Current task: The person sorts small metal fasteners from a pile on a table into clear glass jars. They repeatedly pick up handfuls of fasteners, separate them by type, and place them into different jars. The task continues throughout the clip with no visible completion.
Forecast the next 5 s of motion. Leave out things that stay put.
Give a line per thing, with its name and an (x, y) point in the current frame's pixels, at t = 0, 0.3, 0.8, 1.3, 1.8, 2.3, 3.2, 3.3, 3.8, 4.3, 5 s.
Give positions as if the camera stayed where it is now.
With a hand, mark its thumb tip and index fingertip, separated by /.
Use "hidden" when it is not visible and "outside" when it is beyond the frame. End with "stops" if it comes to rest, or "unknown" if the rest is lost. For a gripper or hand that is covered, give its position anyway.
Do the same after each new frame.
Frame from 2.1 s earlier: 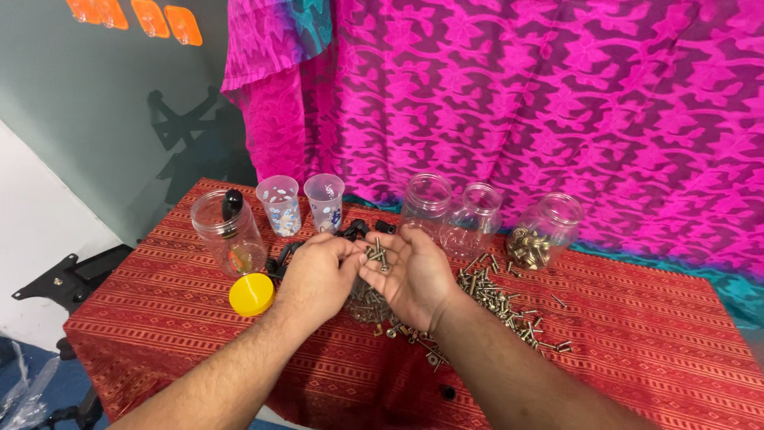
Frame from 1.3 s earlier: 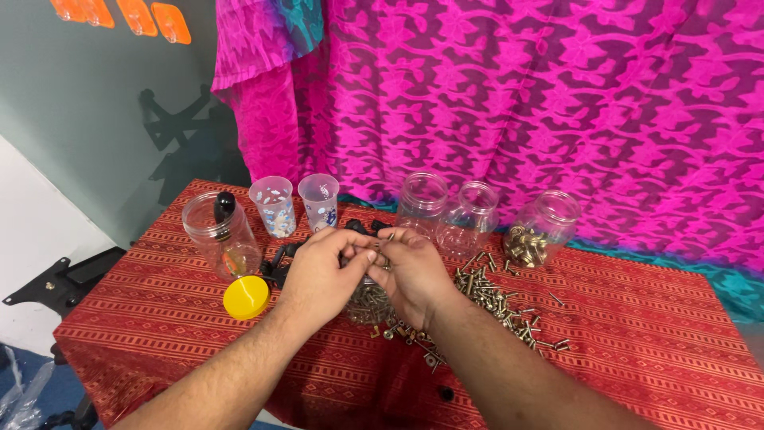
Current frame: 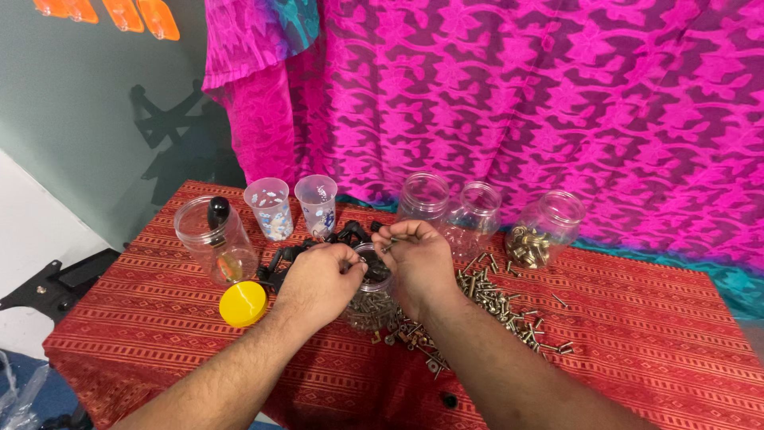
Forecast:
handful of metal screws: (389, 242) (376, 249) (370, 252) hidden hidden hidden hidden hidden hidden hidden hidden
handful of metal screws: hidden hidden hidden hidden hidden hidden hidden hidden (500, 303) (501, 299) (470, 293)
left hand: (363, 269)/(354, 265) (369, 266)/(364, 256) (366, 271)/(357, 275) (371, 262)/(364, 255) (438, 307)/(438, 276) (448, 343)/(464, 302) (449, 345)/(454, 311) (450, 346)/(455, 310) (449, 345)/(454, 311) (455, 346)/(457, 310) (461, 285)/(462, 283)
right hand: (387, 243)/(395, 229) (374, 253)/(373, 241) (378, 248)/(367, 244) (397, 250)/(393, 243) (469, 273)/(469, 261) (495, 321)/(498, 299) (487, 320)/(493, 284) (487, 320)/(492, 287) (490, 313)/(492, 308) (491, 298)/(492, 293) (486, 280)/(465, 284)

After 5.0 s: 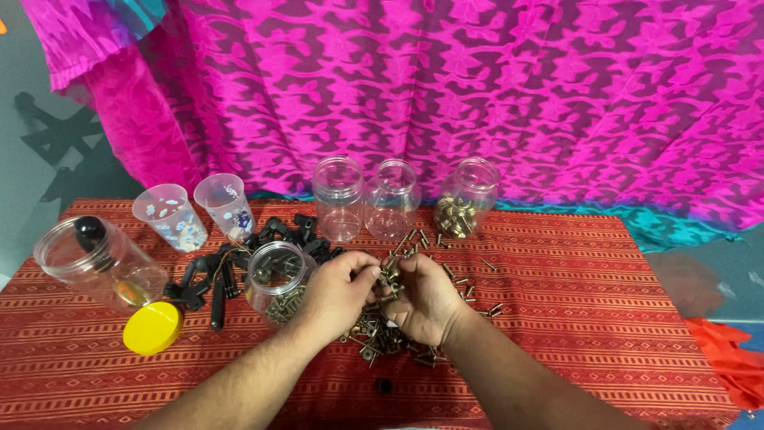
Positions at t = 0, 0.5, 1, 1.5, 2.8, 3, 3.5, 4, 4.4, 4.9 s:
handful of metal screws: (389, 277) (375, 276) (302, 266) (285, 271) (307, 268) (296, 273) (303, 264) (297, 257) (293, 254) (286, 274)
left hand: (377, 271)/(380, 268) (353, 261)/(357, 256) (274, 259)/(278, 252) (263, 282)/(255, 270) (272, 276)/(263, 265) (282, 280)/(281, 262) (263, 266)/(262, 268) (256, 265)/(255, 261) (252, 257)/(251, 249) (264, 265)/(261, 258)
right hand: (403, 261)/(383, 268) (373, 255)/(370, 257) (294, 266)/(293, 259) (283, 258)/(282, 254) (300, 244)/(300, 242) (292, 254)/(288, 249) (299, 254)/(293, 239) (294, 251)/(294, 243) (286, 257)/(281, 240) (280, 252)/(266, 252)

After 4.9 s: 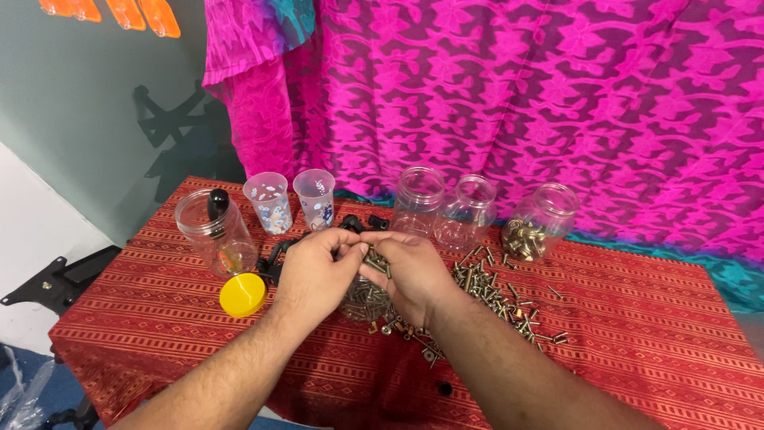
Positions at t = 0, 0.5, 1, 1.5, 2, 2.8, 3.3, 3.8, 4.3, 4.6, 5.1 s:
handful of metal screws: (377, 262) (382, 269) (386, 273) (387, 267) (386, 249) (389, 243) (387, 240) (388, 241) hidden hidden hidden
left hand: (362, 249)/(358, 243) (355, 245)/(352, 247) (359, 254)/(362, 243) (348, 254)/(346, 256) (385, 269)/(369, 263) (356, 255)/(356, 246) (362, 260)/(359, 237) (357, 254)/(358, 245) (357, 255)/(360, 245) (386, 256)/(389, 242) (458, 298)/(459, 275)
right hand: (375, 241)/(362, 238) (373, 243)/(369, 246) (377, 249)/(374, 246) (382, 246)/(377, 238) (395, 220)/(376, 225) (387, 249)/(380, 229) (377, 240)/(381, 229) (374, 245)/(372, 239) (372, 257)/(367, 241) (394, 245)/(395, 242) (483, 274)/(477, 270)

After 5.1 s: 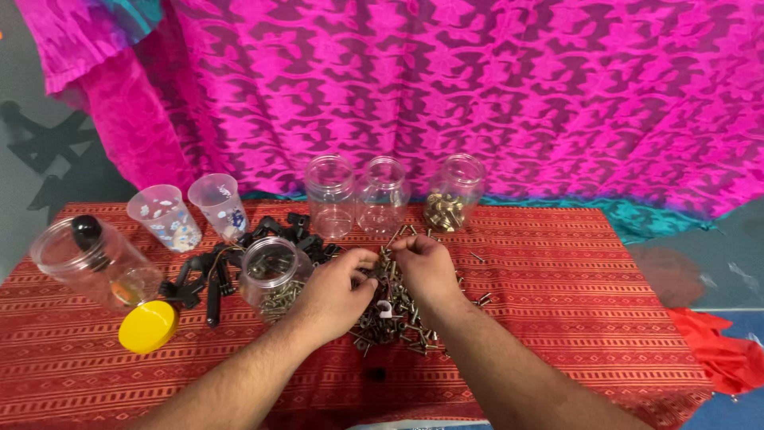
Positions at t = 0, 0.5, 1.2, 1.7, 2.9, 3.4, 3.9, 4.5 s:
handful of metal screws: hidden hidden hidden (425, 295) (405, 274) (387, 264) (325, 239) (295, 251)
left hand: (375, 283)/(374, 260) (405, 318)/(399, 280) (405, 322)/(402, 277) (405, 320)/(400, 276) (395, 276)/(389, 275) (370, 265)/(369, 262) (303, 249)/(303, 240) (260, 269)/(256, 260)
right hand: (399, 255)/(394, 251) (423, 321)/(440, 276) (422, 322)/(428, 271) (429, 308)/(423, 288) (417, 262)/(412, 258) (394, 248)/(381, 242) (311, 242)/(315, 232) (302, 215)/(288, 224)

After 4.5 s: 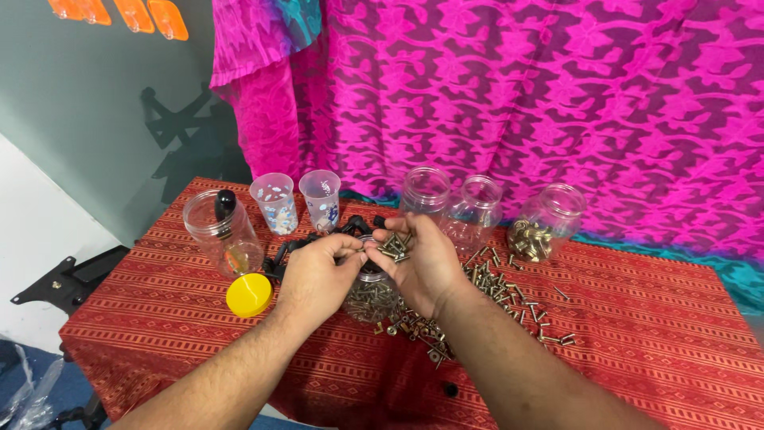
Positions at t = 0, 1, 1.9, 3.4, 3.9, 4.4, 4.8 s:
handful of metal screws: (395, 247) (389, 255) (382, 266) (382, 264) (380, 271) (391, 267) (395, 262)
left hand: (362, 257)/(358, 249) (371, 263)/(372, 256) (361, 244)/(359, 244) (362, 238)/(358, 240) (361, 238)/(351, 259) (365, 257)/(356, 260) (365, 255)/(367, 233)
right hand: (408, 216)/(393, 222) (410, 218)/(375, 226) (372, 240)/(373, 251) (375, 239)/(368, 242) (367, 246)/(365, 247) (384, 242)/(379, 248) (372, 257)/(378, 260)

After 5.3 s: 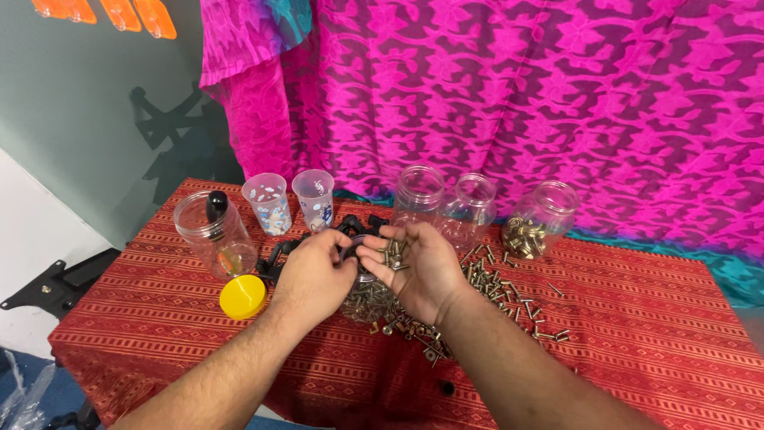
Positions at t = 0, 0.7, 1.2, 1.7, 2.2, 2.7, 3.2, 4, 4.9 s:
handful of metal screws: (395, 253) (395, 244) (384, 244) (389, 248) (396, 243) (390, 249) (416, 267) hidden (384, 260)
left hand: (353, 260)/(346, 246) (359, 247)/(347, 250) (385, 269)/(382, 259) (364, 243)/(363, 244) (366, 253)/(371, 248) (386, 268)/(376, 271) (411, 256)/(404, 257) (442, 315)/(438, 311) (346, 254)/(340, 247)
right hand: (407, 224)/(379, 229) (434, 210)/(386, 217) (433, 210)/(373, 219) (417, 218)/(382, 225) (435, 212)/(390, 220) (422, 216)/(374, 225) (417, 243)/(399, 243) (494, 311)/(486, 299) (388, 243)/(373, 234)

